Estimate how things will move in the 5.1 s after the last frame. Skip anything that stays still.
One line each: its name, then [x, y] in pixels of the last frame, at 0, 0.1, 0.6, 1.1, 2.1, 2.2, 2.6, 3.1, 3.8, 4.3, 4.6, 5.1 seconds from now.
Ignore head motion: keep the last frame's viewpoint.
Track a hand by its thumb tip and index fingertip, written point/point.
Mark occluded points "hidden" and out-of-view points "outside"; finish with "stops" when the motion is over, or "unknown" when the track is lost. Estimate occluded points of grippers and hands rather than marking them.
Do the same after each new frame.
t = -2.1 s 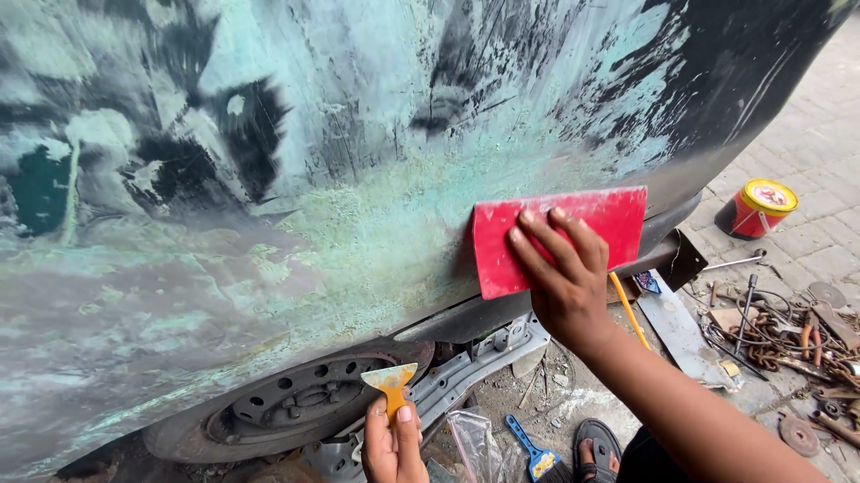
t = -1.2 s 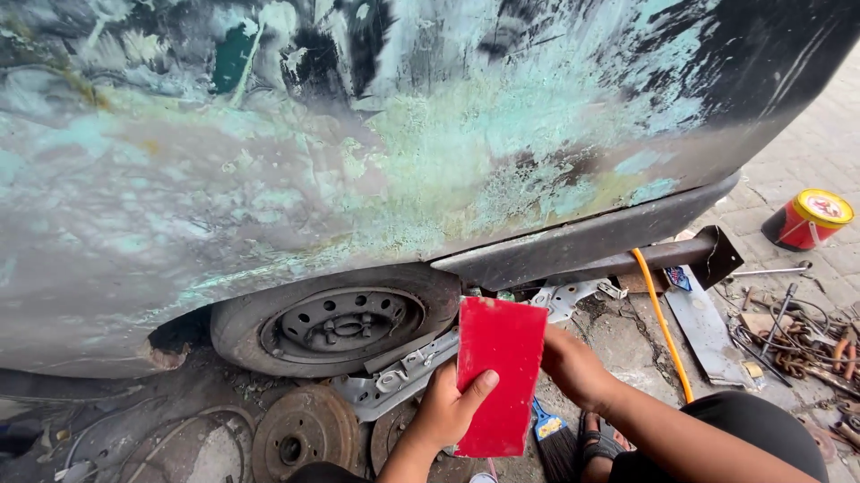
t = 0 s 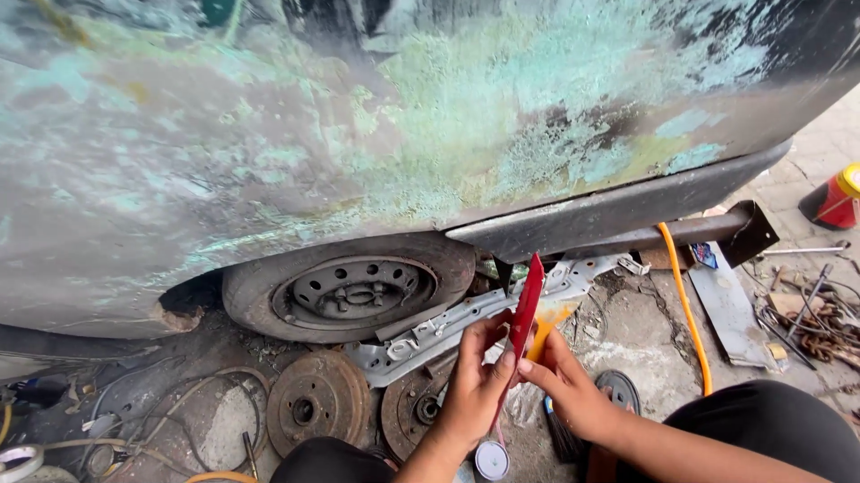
red rectangular filler spreader: [521, 329] [517, 333] [511, 362] [436, 329] [465, 371] [498, 379] [482, 323] [448, 368] [478, 327] [511, 370] [488, 328] [445, 350]
small yellow putty scraper: [540, 335] [542, 333] [545, 310] [516, 320] [517, 318] [516, 310] [548, 294] [518, 318] [510, 307] [511, 299] [540, 286] [507, 318]
left hand: [513, 354]/[508, 321] [512, 354]/[482, 303] [516, 374]/[523, 358] [474, 346]/[458, 318] [474, 354]/[475, 339] [502, 367]/[498, 336] [482, 347]/[472, 352] [474, 355]/[473, 326] [490, 352]/[477, 354] [501, 370]/[510, 324] [474, 354]/[482, 302] [482, 352]/[465, 328]
right hand: [519, 365]/[511, 332] [550, 349]/[512, 332] [537, 347]/[536, 352] [537, 328]/[543, 342] [535, 326]/[524, 323] [530, 319]/[516, 328] [573, 314]/[545, 294] [534, 326]/[530, 329] [534, 334]/[520, 304] [524, 306]/[525, 330] [567, 297]/[536, 291] [528, 336]/[516, 310]

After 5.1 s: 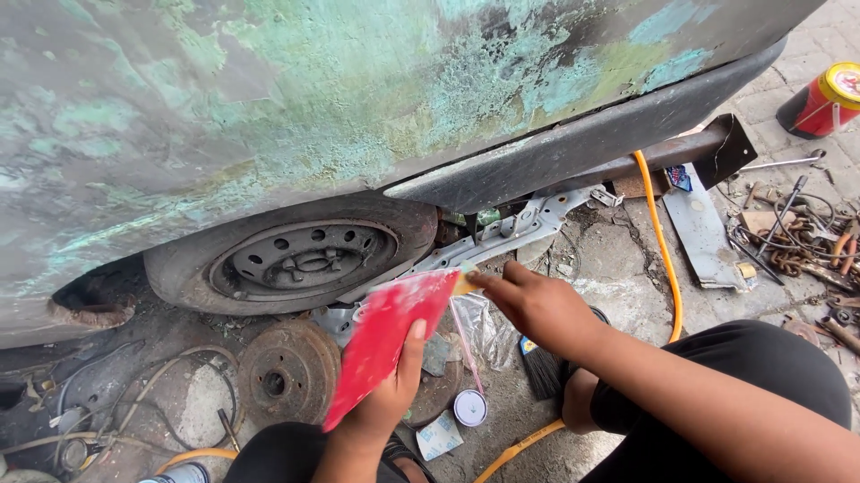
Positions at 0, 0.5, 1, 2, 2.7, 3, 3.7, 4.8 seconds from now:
red rectangular filler spreader: [386, 338] [440, 299] [392, 332] [399, 311] [436, 294] [387, 315] [441, 295] [430, 319]
small yellow putty scraper: [464, 283] [484, 258] [460, 286] [456, 286] [510, 226] [456, 281] outside [457, 253]
left hand: [428, 335]/[408, 308] [432, 323]/[432, 299] [429, 335]/[410, 309] [432, 330]/[409, 301] [441, 325]/[430, 317] [422, 326]/[392, 304] [442, 318]/[439, 308] [424, 329]/[424, 262]
right hand: [487, 300]/[473, 273] [514, 268]/[482, 267] [503, 303]/[469, 279] [490, 315]/[469, 283] [543, 245]/[513, 231] [489, 305]/[464, 276] [782, 0]/outside [485, 272]/[453, 279]

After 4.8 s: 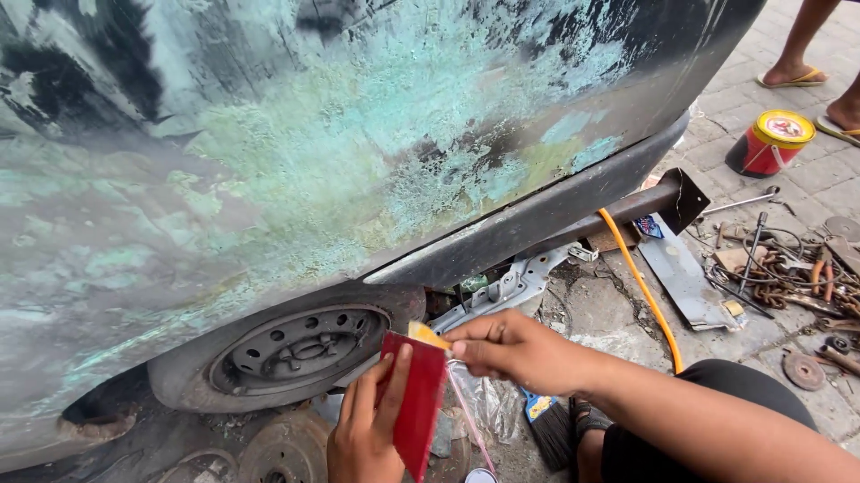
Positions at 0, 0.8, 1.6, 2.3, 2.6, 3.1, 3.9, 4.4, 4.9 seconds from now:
red rectangular filler spreader: [414, 400] [549, 176] [489, 255] [344, 347] [178, 413] [217, 423] [201, 276] [327, 341] [386, 366]
small yellow putty scraper: [427, 335] [751, 92] [567, 202] [384, 313] [351, 250] [278, 195] [423, 286] [428, 313] [439, 298]
left hand: [411, 410]/[402, 346] [560, 195]/[632, 134] [439, 274]/[502, 201] [370, 373]/[378, 364] [241, 432]/[200, 391] [262, 439]/[237, 413] [221, 306]/[150, 275] [358, 362]/[354, 342] [388, 395]/[390, 373]
right hand: [453, 351]/[428, 359] [720, 135]/[740, 101] [518, 235]/[503, 256] [433, 328]/[397, 312] [404, 288]/[365, 256] [365, 213]/[281, 195] [460, 333]/[438, 296] [459, 334]/[441, 319] [472, 321]/[447, 295]

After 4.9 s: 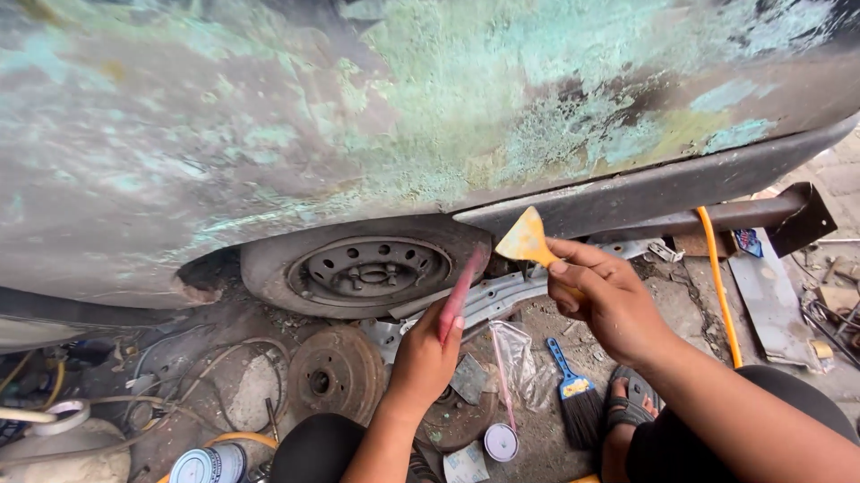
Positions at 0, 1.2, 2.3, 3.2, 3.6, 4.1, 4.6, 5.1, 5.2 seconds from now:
red rectangular filler spreader: [458, 295] [418, 294] [369, 300] [455, 334] [444, 336] [409, 335] [443, 316] [396, 351] [450, 359]
small yellow putty scraper: [528, 241] [414, 180] [480, 182] [494, 318] [494, 326] [489, 305] [523, 277] [499, 295] [486, 300]
left hand: [456, 320]/[460, 303] [424, 312]/[422, 287] [393, 321]/[388, 303] [449, 336]/[450, 310] [435, 338]/[434, 312] [445, 347]/[425, 321] [458, 342]/[453, 328] [419, 341]/[430, 304] [465, 352]/[445, 324]
right hand: [557, 269]/[535, 241] [452, 232]/[428, 184] [514, 229]/[489, 185] [508, 318]/[498, 320] [509, 324]/[502, 320] [506, 318]/[507, 312] [537, 301]/[524, 273] [512, 305]/[512, 305] [500, 311]/[498, 320]

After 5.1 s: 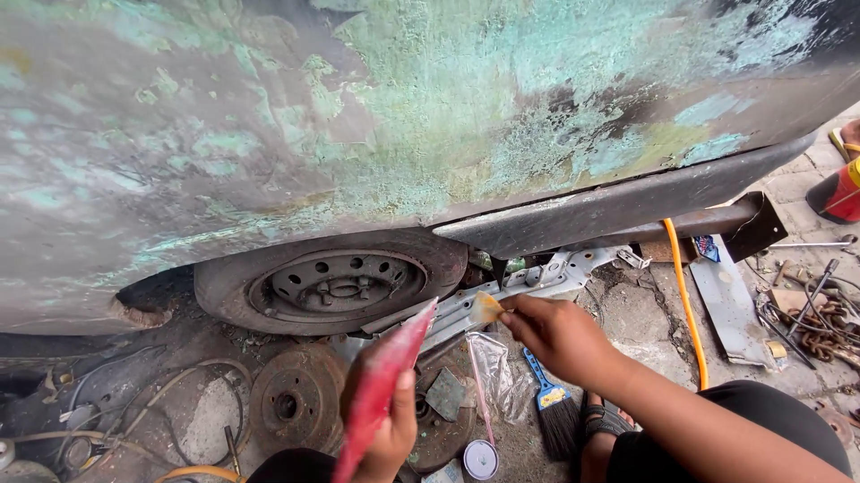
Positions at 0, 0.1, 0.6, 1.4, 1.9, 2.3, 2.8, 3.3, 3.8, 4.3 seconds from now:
red rectangular filler spreader: [384, 382] [442, 386] [393, 330] [459, 393] [404, 331] [449, 323] [408, 395] [407, 347] [435, 312] [372, 375]
small yellow putty scraper: [488, 310] [475, 316] [465, 327] [473, 325] [459, 330] [488, 298] [472, 316] [452, 325] [493, 279] [467, 309]
left hand: [411, 370]/[421, 327] [456, 375]/[438, 348] [425, 356]/[420, 343] [424, 381]/[456, 367] [424, 355]/[431, 347] [432, 351]/[440, 307] [427, 375]/[413, 353] [427, 366]/[419, 341] [423, 349]/[426, 299] [414, 379]/[389, 351]
right hand: [503, 321]/[501, 320] [491, 327]/[488, 337] [506, 350]/[467, 321] [487, 335]/[477, 335] [489, 352]/[463, 322] [510, 315]/[483, 308] [487, 329]/[477, 324] [478, 345]/[454, 318] [516, 303]/[498, 300] [487, 320]/[472, 303]

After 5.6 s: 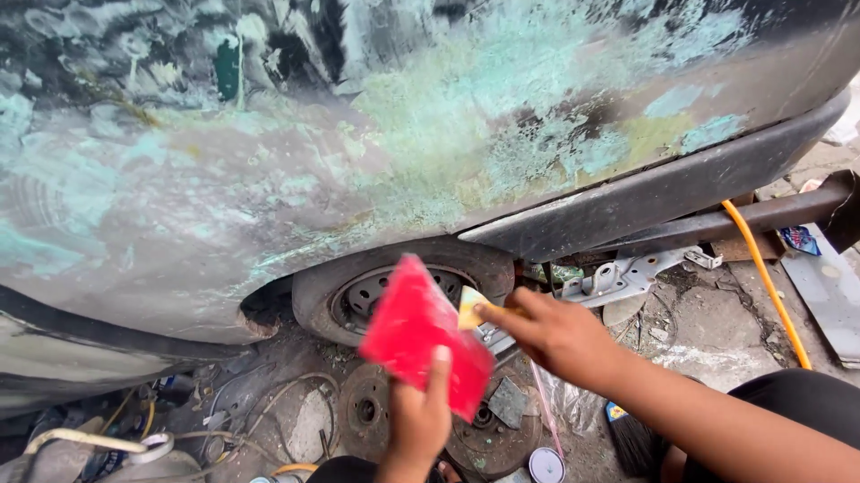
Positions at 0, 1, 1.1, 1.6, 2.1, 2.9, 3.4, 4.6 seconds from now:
red rectangular filler spreader: [423, 335] [298, 244] [310, 232] [409, 323] [470, 319] [469, 329] [412, 348] [456, 304]
small yellow putty scraper: [473, 310] [479, 309] [482, 313] [495, 310] [492, 289] [490, 306] [476, 322] [482, 294]
left hand: [443, 351]/[448, 342] [296, 270]/[270, 238] [313, 265]/[280, 231] [433, 341]/[420, 313] [477, 346]/[477, 363] [473, 346]/[451, 302] [443, 356]/[425, 333] [450, 339]/[448, 302]
right hand: [519, 332]/[482, 304] [505, 324]/[484, 304] [500, 327]/[484, 314] [514, 317]/[506, 316] [510, 295]/[502, 297] [507, 319]/[486, 306] [511, 341]/[480, 316] [507, 304]/[486, 289]

